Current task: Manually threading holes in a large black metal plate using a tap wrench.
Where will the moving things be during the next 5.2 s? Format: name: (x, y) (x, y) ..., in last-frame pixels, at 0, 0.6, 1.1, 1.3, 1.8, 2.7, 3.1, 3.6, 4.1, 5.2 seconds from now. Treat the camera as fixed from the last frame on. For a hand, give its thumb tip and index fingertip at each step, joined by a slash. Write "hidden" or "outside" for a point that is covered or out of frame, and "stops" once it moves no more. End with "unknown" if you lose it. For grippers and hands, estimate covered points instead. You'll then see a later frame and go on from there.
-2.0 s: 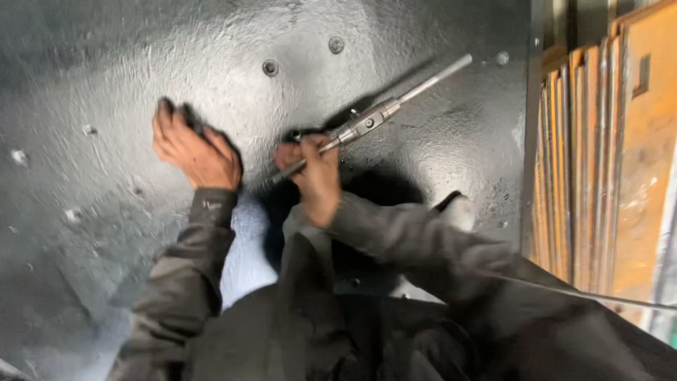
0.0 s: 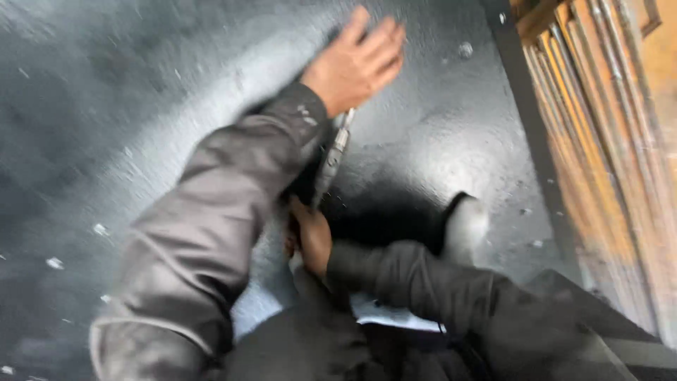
steel tap wrench with tap: (333, 161) (333, 157) (232, 139) (255, 129) (301, 100) (325, 122) (334, 113) (297, 118) (294, 123) (302, 135)
left hand: (371, 90)/(383, 70) (303, 213)/(283, 213) (286, 294)/(313, 270) (36, 180)/(59, 166) outside (30, 120)/outside (55, 103)/outside (262, 209)/(257, 203) (159, 137)/(164, 99) (77, 122)/(71, 101)
right hand: (297, 207)/(294, 218) (366, 2)/(377, 11) (50, 167)/(82, 152) (82, 158)/(94, 142) (350, 179)/(316, 180) (316, 216)/(302, 205) (391, 176)/(365, 168) (346, 25)/(343, 12) (318, 169)/(324, 175) (352, 181)/(351, 188)

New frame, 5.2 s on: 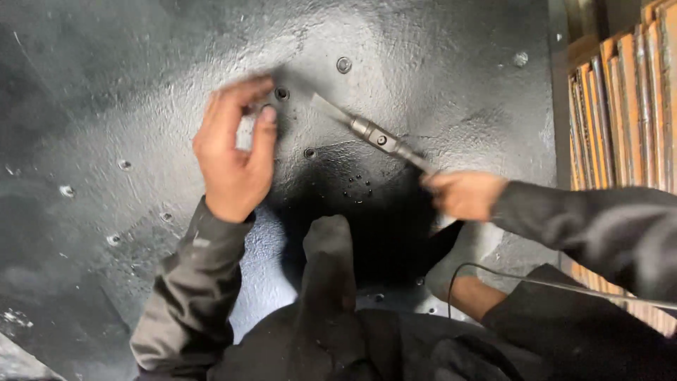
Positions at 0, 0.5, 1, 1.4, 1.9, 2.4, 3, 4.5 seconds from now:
steel tap wrench with tap: (382, 140) (361, 102) (395, 138) (375, 154) (385, 164) (495, 129) (475, 181) (477, 108)
left hand: (270, 112)/(268, 95) (249, 103)/(236, 81) (236, 119)/(231, 107) (238, 142)/(238, 135) (241, 124)/(243, 119) (243, 178)/(247, 162) (420, 217)/(416, 186) (414, 144)/(410, 136)
right hand: (426, 186)/(424, 192) (386, 153)/(378, 98) (402, 139)/(430, 102) (382, 159)/(361, 153) (401, 174)/(373, 153) (509, 115)/(470, 106) (455, 199)/(462, 183) (464, 120)/(471, 95)

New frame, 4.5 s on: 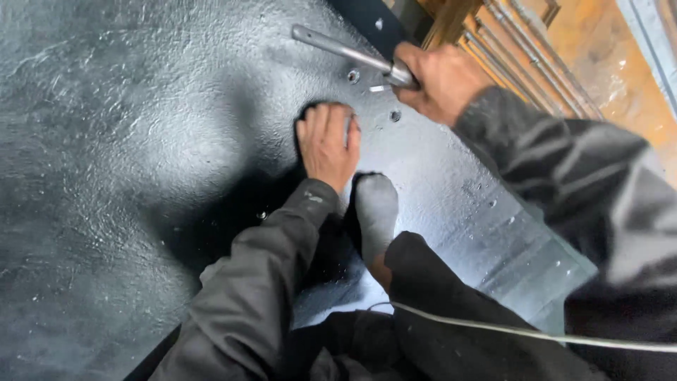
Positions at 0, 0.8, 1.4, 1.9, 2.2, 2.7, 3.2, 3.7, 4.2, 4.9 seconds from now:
steel tap wrench with tap: (413, 80) (401, 96) (392, 104) (418, 121) (422, 123) (416, 113) (406, 133) (405, 146) (403, 133) (393, 142)
left hand: (356, 122)/(351, 114) (358, 106)/(359, 90) (371, 138)/(370, 121) (437, 170)/(434, 170) (414, 178)/(403, 180) (368, 120)/(356, 103) unknown
right hand: (402, 94)/(406, 68) (394, 110)/(397, 82) (378, 103)/(397, 86) (393, 63)/(396, 49) (417, 62)/(446, 53) (455, 110)/(470, 121) (421, 165)/(412, 180) (419, 157)/(408, 116) (434, 106)/(452, 84) (334, 119)/(308, 113)

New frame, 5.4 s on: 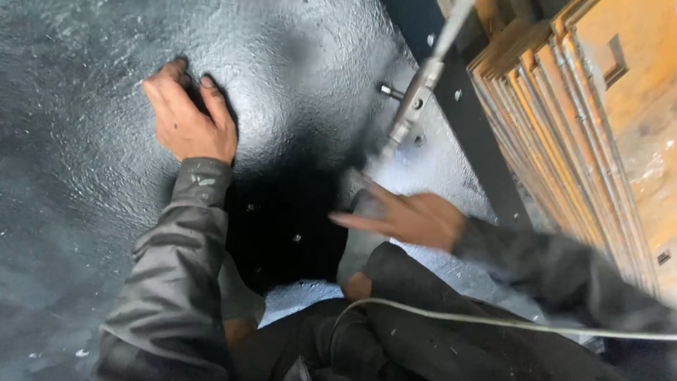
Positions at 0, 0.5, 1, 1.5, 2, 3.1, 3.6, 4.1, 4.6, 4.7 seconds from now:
steel tap wrench with tap: (417, 103) (406, 101) (399, 92) (386, 75) (370, 80) (369, 80) (401, 119) (377, 127) (396, 125) (400, 135)
left hand: (203, 83)/(180, 63) (189, 90)/(169, 72) (189, 81)/(172, 67) (174, 70)/(147, 52) (142, 80)/(110, 63) (228, 106)/(214, 93) (374, 194)/(375, 190) unknown
right hand: (386, 202)/(354, 193) (464, 140)/(469, 108) (399, 24)/outside (345, 149)/(351, 126) (409, 133)/(403, 129) (379, 130)/(380, 128) (428, 35)/(442, 13) (389, 204)/(395, 210) (387, 32)/(406, 21) (442, 47)/(463, 55)

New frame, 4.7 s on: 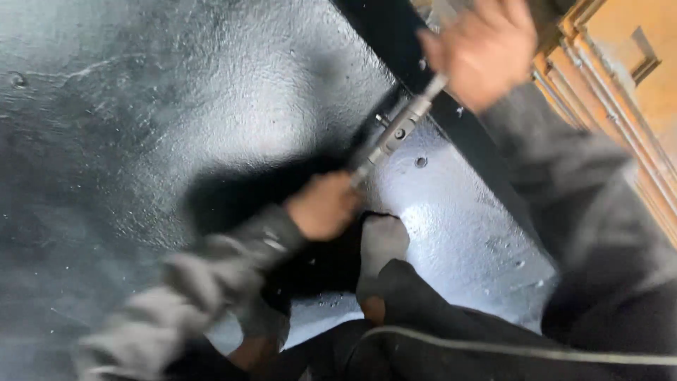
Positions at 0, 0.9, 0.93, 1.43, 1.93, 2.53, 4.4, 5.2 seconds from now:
steel tap wrench with tap: (399, 133) (411, 146) (408, 144) (389, 170) (397, 166) (379, 166) (350, 116) (365, 136)
left hand: (358, 192)/(355, 189) (422, 201)/(417, 205) (418, 200)/(415, 205) (398, 80)/(407, 62) (420, 217)/(412, 216) (381, 69)/(383, 60) (360, 44)/outside (423, 224)/(414, 216)
right hand: (429, 48)/(451, 53) (381, 66)/(391, 50) (383, 61)/(398, 48) (385, 217)/(387, 223) (388, 95)/(375, 77) (376, 210)/(377, 212) (369, 181)/(355, 160) (234, 49)/(231, 45)

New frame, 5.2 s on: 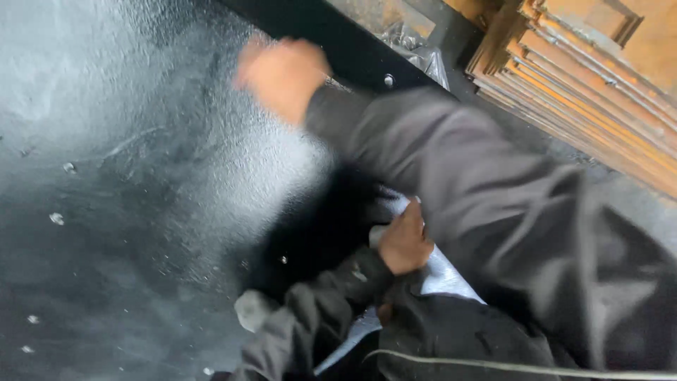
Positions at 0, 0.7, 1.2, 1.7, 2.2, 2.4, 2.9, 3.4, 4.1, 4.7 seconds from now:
steel tap wrench with tap: (375, 152) (385, 165) (359, 161) (368, 154) (368, 150) (374, 146) (378, 148) (389, 153) (413, 164) (487, 179)
left hand: (432, 231)/(424, 225) (345, 203)/(338, 202) (305, 177)/(305, 150) (179, 124)/(171, 109) (229, 121)/(222, 111) (232, 127)/(226, 117) (275, 137)/(270, 122) (186, 134)/(173, 123) (233, 151)/(229, 142) (249, 157)/(243, 149)
right hand: (259, 82)/(257, 79) (423, 146)/(438, 116) (425, 208)/(429, 203) (350, 228)/(351, 194) (380, 158)/(363, 130) (398, 148)/(366, 146) (398, 140)/(392, 113) (393, 158)/(374, 148) (415, 145)/(406, 124) (481, 174)/(478, 166)

